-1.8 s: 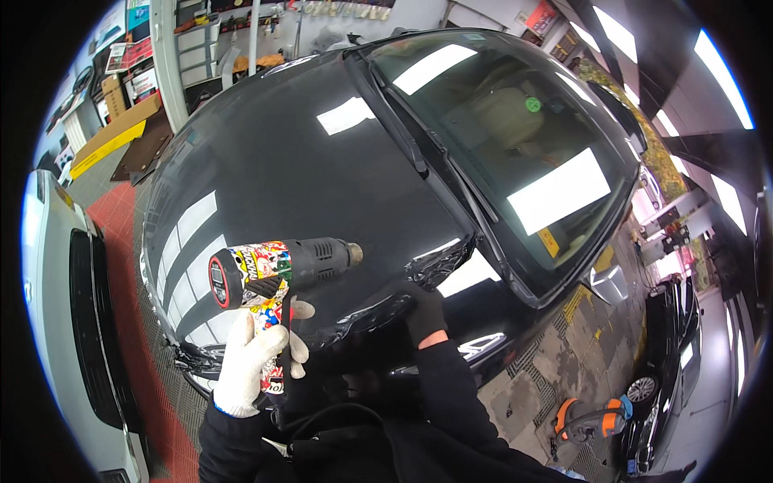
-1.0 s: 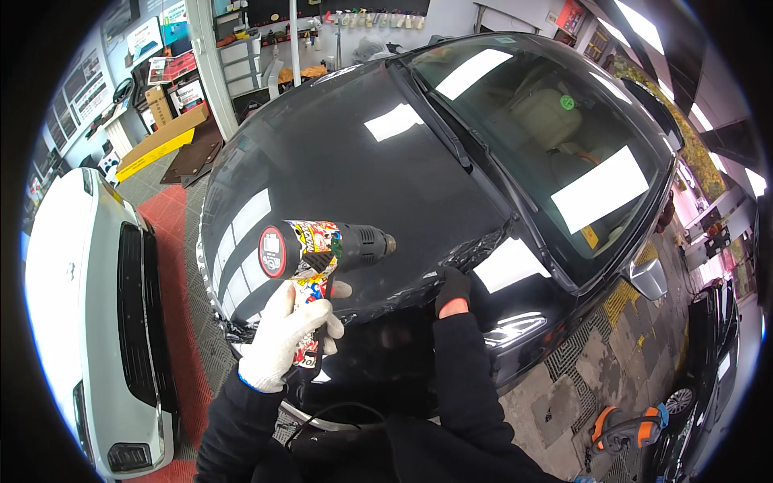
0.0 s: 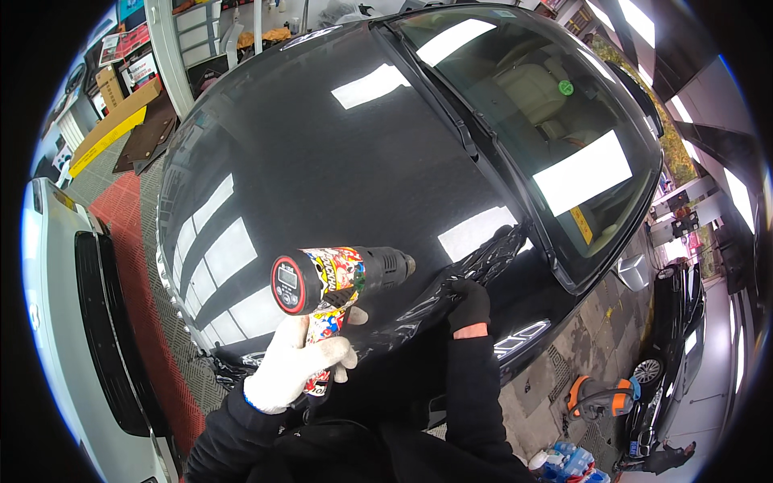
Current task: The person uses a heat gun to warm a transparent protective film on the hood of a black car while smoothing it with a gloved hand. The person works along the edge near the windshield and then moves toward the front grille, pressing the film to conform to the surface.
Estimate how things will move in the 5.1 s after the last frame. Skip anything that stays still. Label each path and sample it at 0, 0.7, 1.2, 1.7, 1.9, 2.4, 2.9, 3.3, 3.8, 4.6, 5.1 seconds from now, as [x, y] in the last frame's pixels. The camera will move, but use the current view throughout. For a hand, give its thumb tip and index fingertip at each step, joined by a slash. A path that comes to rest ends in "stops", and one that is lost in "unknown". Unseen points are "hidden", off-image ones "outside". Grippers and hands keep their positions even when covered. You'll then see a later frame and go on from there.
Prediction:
sticker-covered heat gun: [336, 281] [332, 287] [331, 291] [324, 290] [322, 290] [316, 294] [315, 295] [320, 295] [295, 294] [284, 301] [276, 297]
left hand: [349, 340]/[348, 304] [343, 354]/[347, 312] [344, 351]/[343, 312] [339, 347]/[340, 317] [339, 345]/[340, 315] [329, 353]/[328, 312] [330, 353]/[331, 317] [331, 350]/[334, 319] [314, 353]/[313, 317] [290, 368]/[300, 329] [281, 360]/[292, 316]
right hand: [456, 282]/[453, 275] [434, 293]/[433, 283] [442, 294]/[440, 288] [447, 298]/[448, 296] [450, 296]/[448, 295] [420, 303]/[419, 297] [422, 314]/[418, 308] [426, 321]/[418, 309] [426, 315]/[420, 303] [414, 298]/[413, 294] [416, 297]/[415, 293]

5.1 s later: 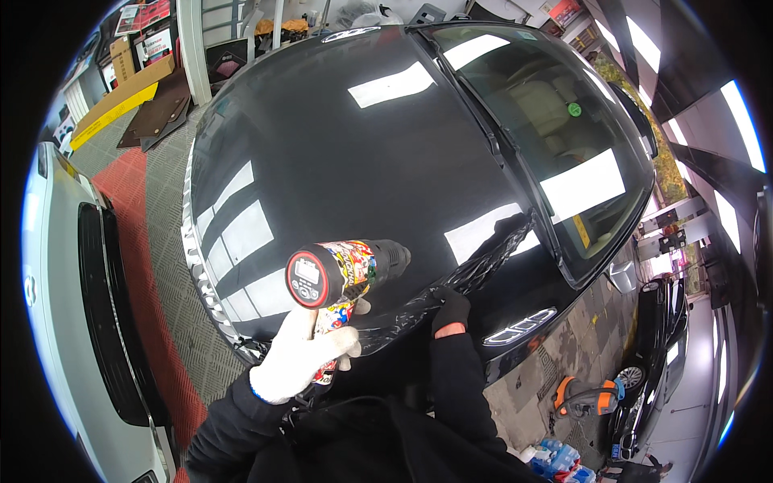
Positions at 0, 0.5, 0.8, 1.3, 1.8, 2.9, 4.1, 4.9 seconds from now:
sticker-covered heat gun: [344, 274] [337, 278] [331, 283] [306, 297] [313, 301] [313, 273] [302, 274] [290, 269]
left hand: [353, 333]/[353, 294] [347, 332]/[348, 299] [339, 337]/[340, 304] [317, 353]/[319, 317] [320, 362]/[322, 329] [302, 324]/[318, 302] [286, 330]/[302, 304] [266, 318]/[285, 294]
right hand: [437, 287]/[436, 284] [432, 296]/[430, 294] [432, 294]/[430, 295] [417, 288]/[415, 286] [414, 289]/[413, 286] [422, 303]/[417, 301] [406, 307]/[411, 304] [391, 319]/[392, 318]

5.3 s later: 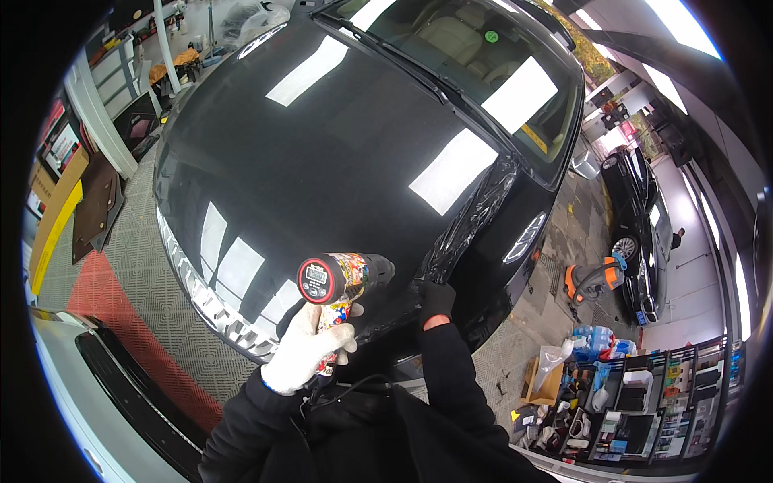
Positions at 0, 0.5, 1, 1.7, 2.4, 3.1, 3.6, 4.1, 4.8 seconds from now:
sticker-covered heat gun: [344, 280] [341, 277] [283, 294] [275, 306] [279, 305] [288, 308] [275, 318] [283, 315] [262, 298]
left hand: [349, 333]/[348, 302] [348, 323]/[348, 300] [292, 343]/[301, 321] [279, 355]/[293, 337] [284, 351]/[295, 328] [291, 353]/[303, 333] [284, 367]/[294, 345] [289, 360]/[297, 340] [260, 341]/[278, 324]
right hand: [419, 281]/[421, 277] [421, 283]/[421, 279] [439, 289]/[438, 286] [410, 265]/[417, 278] [428, 269]/[413, 274] [417, 280]/[421, 277] [398, 295]/[397, 290] [405, 284]/[408, 289] [420, 281]/[409, 279]

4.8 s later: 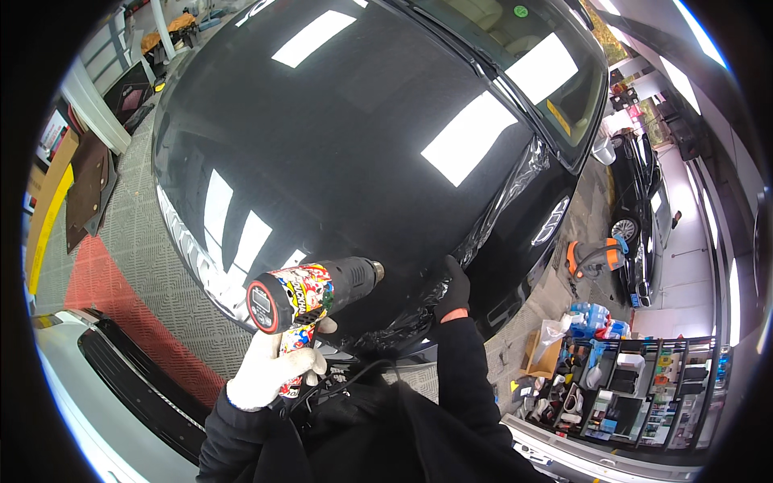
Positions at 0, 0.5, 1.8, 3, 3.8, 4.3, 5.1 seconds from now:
sticker-covered heat gun: [307, 296] [301, 299] [278, 316] [294, 283] [300, 293] [309, 295] [270, 295]
left hand: [315, 348]/[322, 321] [309, 352]/[317, 324] [283, 375]/[295, 343] [281, 332]/[296, 310] [282, 345]/[300, 317] [291, 346]/[307, 316] [263, 343]/[274, 321]
right hand: [450, 259]/[438, 256] [451, 260]/[440, 259] [401, 306]/[398, 297] [424, 291]/[425, 293] [449, 277]/[427, 278] [451, 282]/[426, 279] [425, 282]/[420, 282]

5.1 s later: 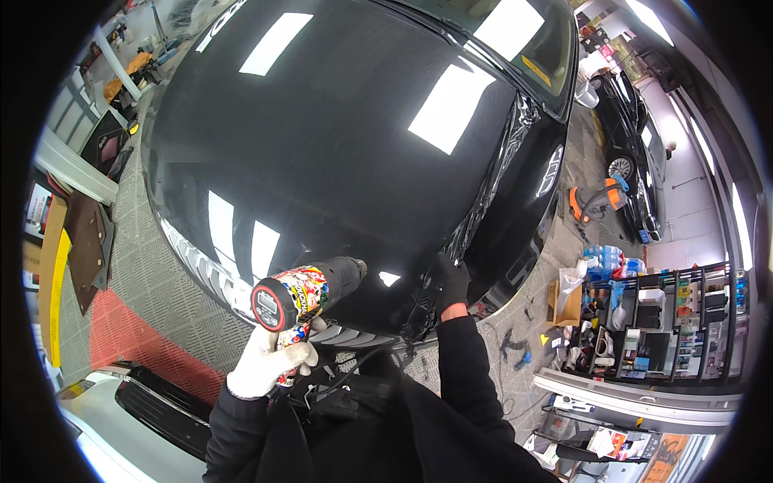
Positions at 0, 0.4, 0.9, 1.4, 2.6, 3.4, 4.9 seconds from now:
sticker-covered heat gun: [303, 296] [302, 308] [298, 317] [305, 319] [300, 308] [291, 330] [284, 329]
left hand: [308, 344]/[311, 320] [302, 364]/[310, 330] [301, 372]/[306, 336] [304, 372]/[309, 340] [297, 361]/[309, 336] [294, 384]/[301, 356] [280, 378]/[291, 351]
right hand: [443, 252]/[437, 254] [429, 289]/[436, 289] [420, 287]/[432, 286] [435, 278]/[435, 285] [440, 278]/[429, 287] [413, 302]/[414, 299] [410, 320]/[419, 309]

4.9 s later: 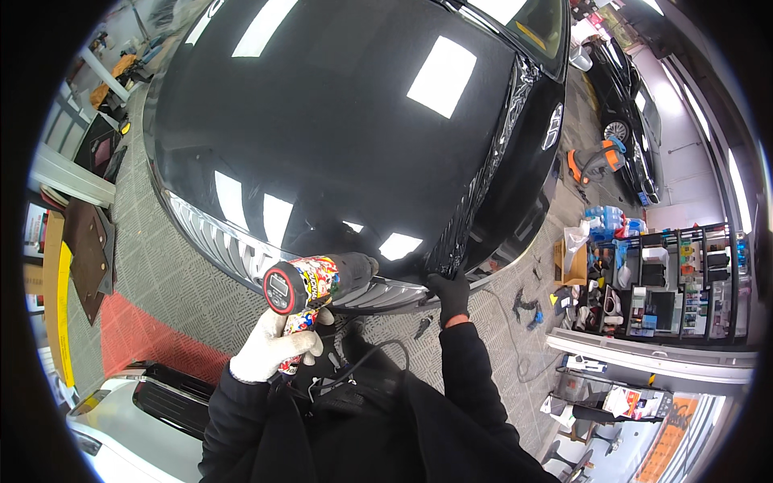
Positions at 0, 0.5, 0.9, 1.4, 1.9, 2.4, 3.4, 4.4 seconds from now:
sticker-covered heat gun: [314, 284] [316, 334] [319, 363] [313, 373] [315, 382] [319, 384] [322, 391] [320, 396]
left hand: [315, 335]/[321, 308] [328, 387]/[325, 348] [336, 411]/[332, 375] [327, 418]/[329, 388] [329, 424]/[331, 401] [333, 430]/[331, 398] [336, 436]/[339, 402] [333, 441]/[336, 408]
right hand: [430, 276]/[437, 265] [421, 270]/[426, 261] [424, 267]/[426, 257] [432, 269]/[435, 257] [428, 257]/[436, 247] [432, 260]/[436, 248] [428, 259]/[437, 251] [432, 266]/[436, 254]

